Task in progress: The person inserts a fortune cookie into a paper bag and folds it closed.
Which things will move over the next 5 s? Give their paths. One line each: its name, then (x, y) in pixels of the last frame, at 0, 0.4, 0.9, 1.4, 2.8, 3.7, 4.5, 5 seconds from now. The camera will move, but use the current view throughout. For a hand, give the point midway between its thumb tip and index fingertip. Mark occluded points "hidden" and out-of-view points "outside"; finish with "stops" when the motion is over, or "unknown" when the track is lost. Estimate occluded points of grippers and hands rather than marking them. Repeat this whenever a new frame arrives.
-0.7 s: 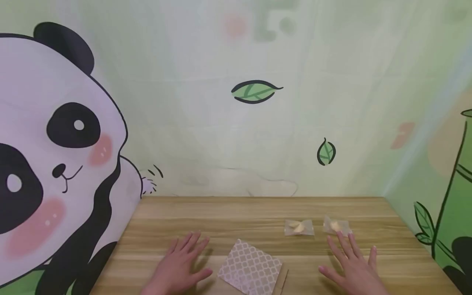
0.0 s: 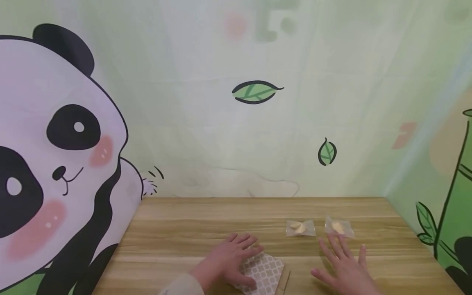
patterned paper bag: (255, 271) (254, 269) (245, 269) (235, 273) stops
left hand: (255, 256) (257, 264) (247, 260) (238, 261) (250, 265) stops
right hand: (306, 246) (303, 248) (294, 247) (266, 249) (256, 262) (259, 261) (293, 224) (291, 226)

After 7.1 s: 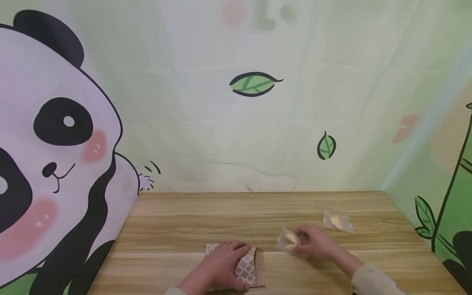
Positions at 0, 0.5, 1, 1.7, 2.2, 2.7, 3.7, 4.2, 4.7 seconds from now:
patterned paper bag: (235, 265) (236, 263) (239, 263) (239, 263) (239, 263) (241, 265) (245, 263) stops
wrapped fortune cookie: (291, 241) (274, 251) (269, 254) (267, 257) (265, 254) (267, 260) hidden hidden hidden
right hand: (286, 238) (271, 245) (264, 248) (264, 243) (264, 242) (264, 250) (261, 253) (263, 245) (276, 240)

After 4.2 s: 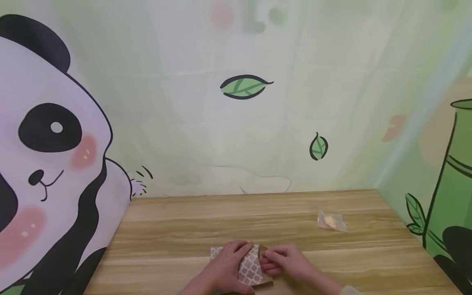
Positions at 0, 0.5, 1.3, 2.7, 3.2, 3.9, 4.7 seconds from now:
wrapped fortune cookie: (332, 221) (332, 221) (327, 221) (312, 240) (310, 241) (282, 245) (270, 260)
right hand: (258, 247) (271, 242) (316, 214) (304, 223) (299, 227) (278, 235) (269, 243)

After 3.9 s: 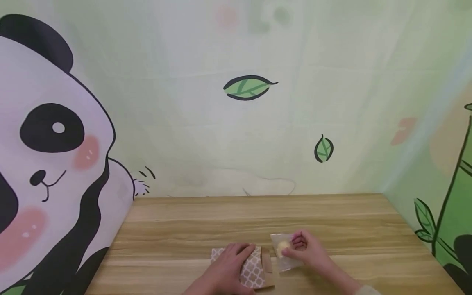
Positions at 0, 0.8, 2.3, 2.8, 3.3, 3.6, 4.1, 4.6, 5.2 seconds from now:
patterned paper bag: (242, 268) (243, 267) (246, 267) (246, 267) (249, 266) (251, 266) (253, 255) (256, 248) (261, 254)
wrapped fortune cookie: (285, 250) (272, 265) (270, 268) hidden hidden hidden hidden hidden hidden
left hand: (252, 258) (252, 256) (256, 257) (256, 257) (258, 256) (260, 255) (256, 240) (253, 233) (249, 229)
right hand: (281, 239) (272, 247) (263, 248) (269, 249) (267, 245) (267, 244) (279, 235) (266, 234) (271, 226)

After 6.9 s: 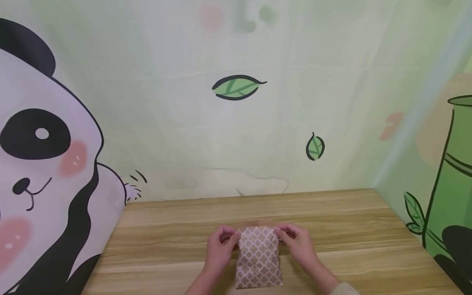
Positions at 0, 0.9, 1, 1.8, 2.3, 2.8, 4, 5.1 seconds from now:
patterned paper bag: (259, 256) (262, 265) stops
left hand: (237, 225) (237, 233) (238, 233) (239, 232) (242, 233) (239, 229) (240, 238) (243, 238)
right hand: (269, 224) (270, 228) (271, 228) (274, 228) (274, 228) (273, 227) (270, 229) (270, 235)

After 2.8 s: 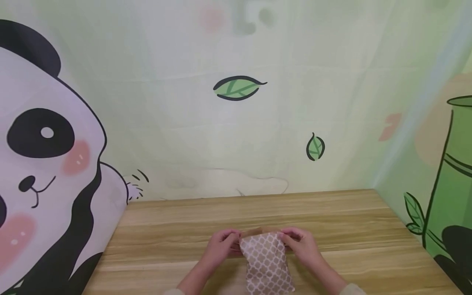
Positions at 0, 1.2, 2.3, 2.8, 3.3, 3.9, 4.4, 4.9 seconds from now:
left hand: (240, 228) (241, 238) (244, 237) (249, 236) stops
right hand: (274, 227) (270, 228) (270, 234) (270, 235) (269, 233) (263, 238) (261, 238) (258, 238)

